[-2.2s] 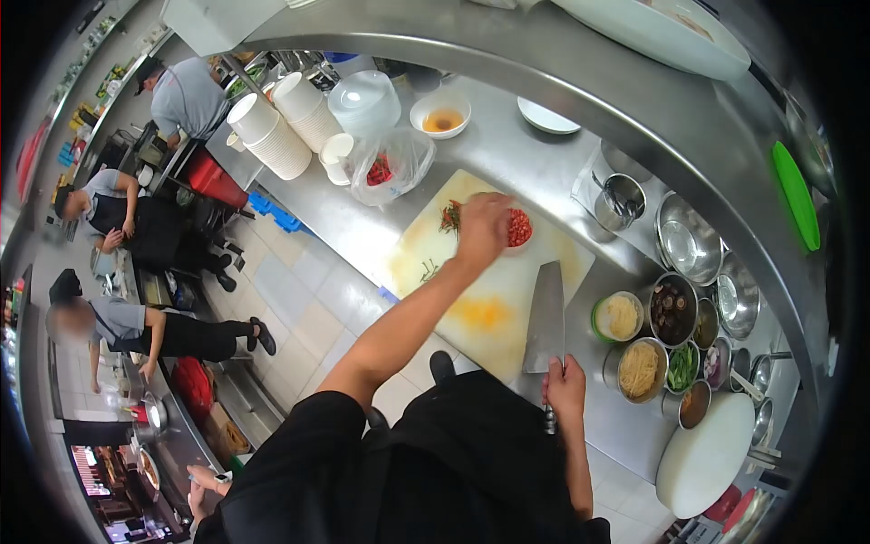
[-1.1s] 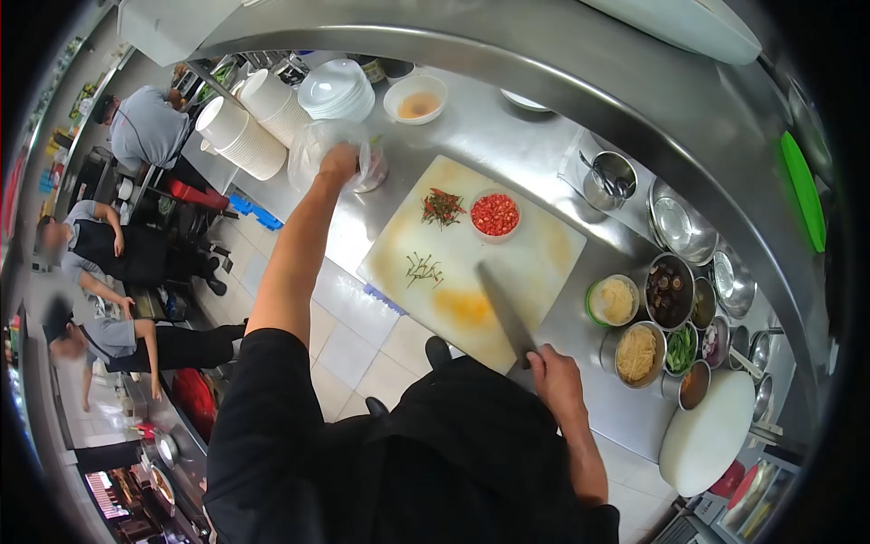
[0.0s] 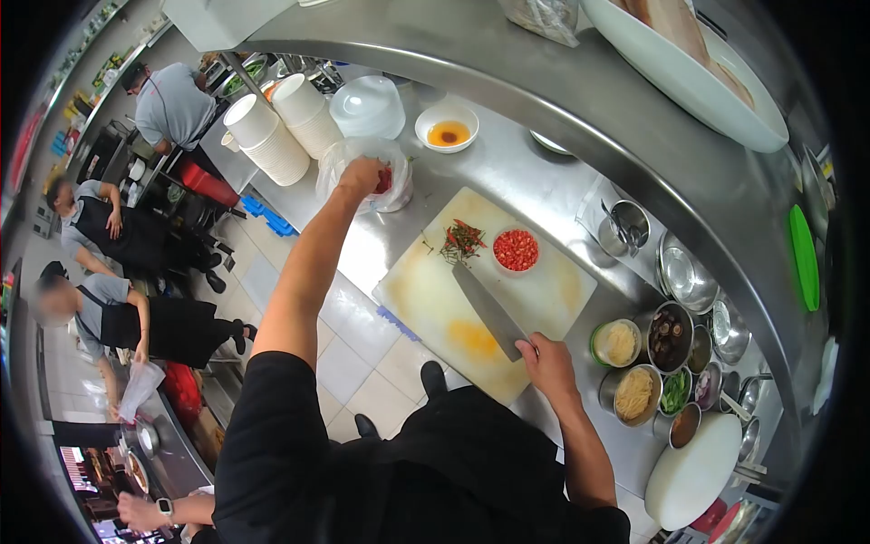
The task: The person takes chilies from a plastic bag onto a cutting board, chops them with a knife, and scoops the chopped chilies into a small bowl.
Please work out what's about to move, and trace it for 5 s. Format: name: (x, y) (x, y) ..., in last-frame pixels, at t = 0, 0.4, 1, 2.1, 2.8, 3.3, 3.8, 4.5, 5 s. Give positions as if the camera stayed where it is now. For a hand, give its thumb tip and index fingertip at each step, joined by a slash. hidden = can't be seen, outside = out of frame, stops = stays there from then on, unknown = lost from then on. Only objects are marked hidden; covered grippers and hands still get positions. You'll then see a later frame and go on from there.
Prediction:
large steel kitchen knife: (495, 318) (509, 335) (514, 336) (529, 353) (528, 348) (531, 345) (529, 344) (513, 345) (509, 338)
bunch of red chilies: (379, 178) (367, 167) (441, 278) (478, 312) (485, 323) (488, 324) (488, 321) (488, 338) (497, 346)
left hand: (377, 174)/(380, 175) (368, 157)/(370, 148) (438, 267)/(435, 264) (474, 312)/(479, 308) (463, 312)/(477, 302) (452, 304)/(464, 298) (476, 311)/(482, 306) (485, 343)/(487, 324) (490, 349)/(492, 344)
right hand: (519, 341)/(531, 345) (529, 356)/(540, 362) (533, 357)/(543, 365) (542, 377)/(546, 388) (540, 376)/(543, 377) (545, 373)/(548, 375) (543, 371)/(546, 372) (525, 381)/(529, 382) (524, 367)/(531, 363)

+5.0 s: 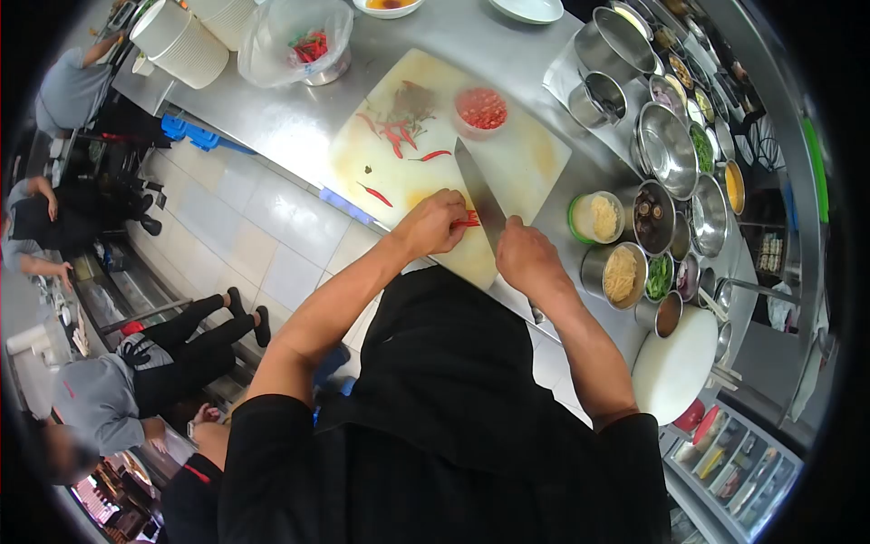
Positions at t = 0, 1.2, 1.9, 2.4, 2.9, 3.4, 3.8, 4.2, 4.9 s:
left hand: (461, 222)/(463, 216) (459, 222)/(463, 217) (457, 225)/(460, 217) (457, 228)/(460, 223) (458, 222)/(462, 219) (455, 223)/(457, 216) (454, 226)/(459, 223) (455, 224)/(459, 222) (443, 215)/(444, 202)
right hand: (507, 240)/(514, 235) (492, 240)/(502, 241) (493, 233)/(503, 235) (487, 238)/(499, 241) (485, 243)/(495, 245) (485, 244)/(495, 244) (487, 243)/(495, 242) (490, 242)/(499, 241) (485, 247)/(494, 248)

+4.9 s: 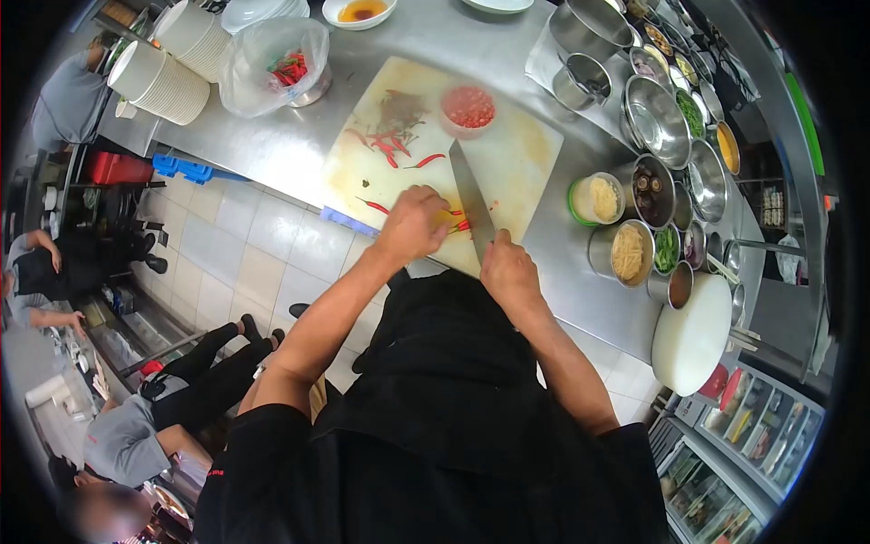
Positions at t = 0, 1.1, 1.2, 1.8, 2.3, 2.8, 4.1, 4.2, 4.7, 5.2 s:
left hand: (445, 219)/(444, 206) (454, 227)/(457, 216) (456, 225)/(459, 218) (459, 225)/(459, 222) stops

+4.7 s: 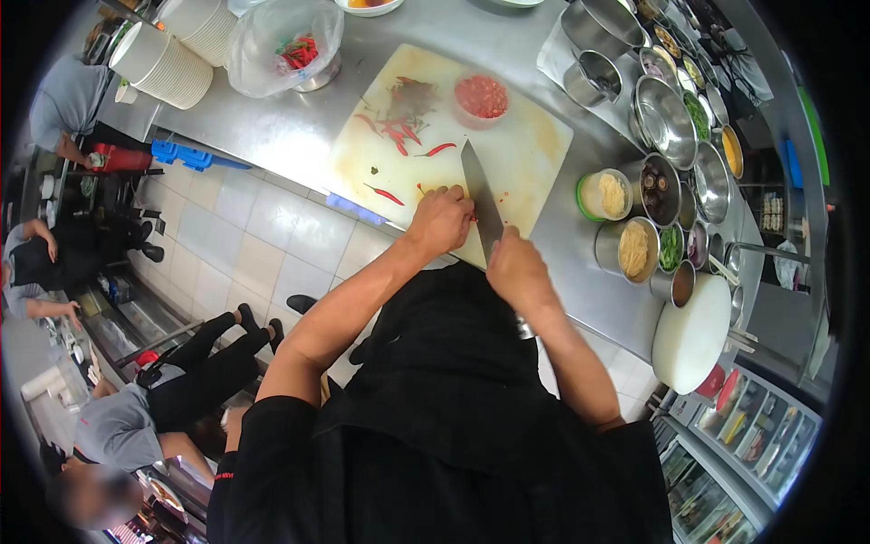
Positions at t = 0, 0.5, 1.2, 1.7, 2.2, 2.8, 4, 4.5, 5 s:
large steel kitchen knife: (484, 205) (483, 207) (464, 230) (491, 208) (484, 212) (483, 212) (492, 218) (492, 215) (480, 200)
red chili pepper: (387, 194) (387, 194) (387, 194) (387, 194) (387, 194) (387, 194) (391, 197) (457, 217) (465, 218)
curved red chili pepper: (440, 148) (440, 148) (440, 148) (440, 148) (440, 148) (440, 148) (396, 190) (454, 207) (464, 214)
left hand: (465, 213)/(466, 212) (464, 213)/(464, 213) (402, 171)/(401, 171) (461, 213)/(461, 212) (464, 214)/(465, 216) (464, 215)/(463, 215) (385, 191)/(395, 182) (450, 218)/(454, 196) (452, 216)/(456, 210)
right hand: (497, 239)/(506, 241) (492, 243)/(503, 244) (479, 261)/(488, 265) (511, 245)/(517, 246) (496, 252)/(506, 255) (498, 246)/(507, 247) (503, 247)/(512, 251) (505, 245)/(514, 247) (498, 242)/(504, 236)

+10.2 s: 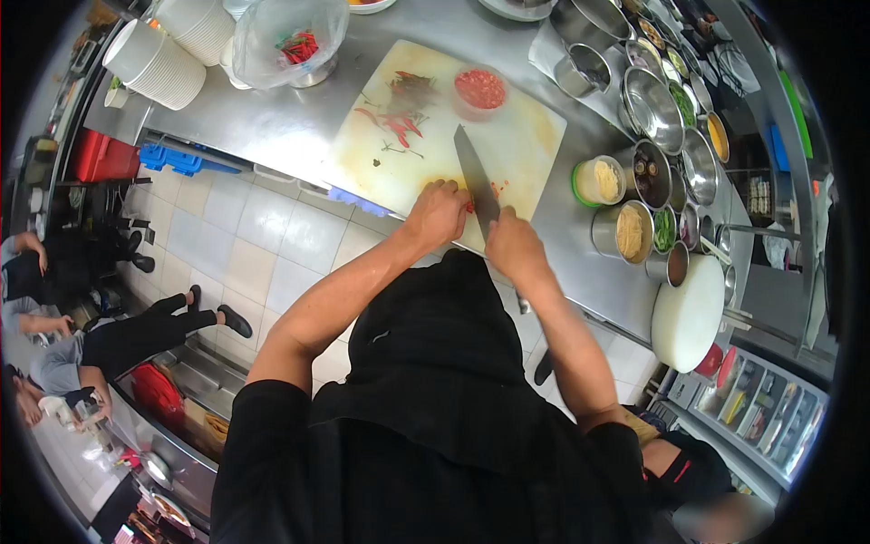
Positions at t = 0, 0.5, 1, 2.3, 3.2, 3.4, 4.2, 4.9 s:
left hand: (459, 204)/(462, 201) (461, 204)/(463, 205) (459, 208)/(462, 207) (462, 205)/(462, 203) (397, 130)/(408, 131) (408, 131)/(415, 132) (457, 202)/(462, 203) (460, 205)/(461, 204)
right hand: (493, 219)/(505, 217) (492, 226)/(503, 224) (488, 231)/(500, 232) (488, 231)/(499, 231) (496, 232)/(506, 233) (497, 233)/(506, 235) (493, 228)/(503, 227) (486, 229)/(498, 227)

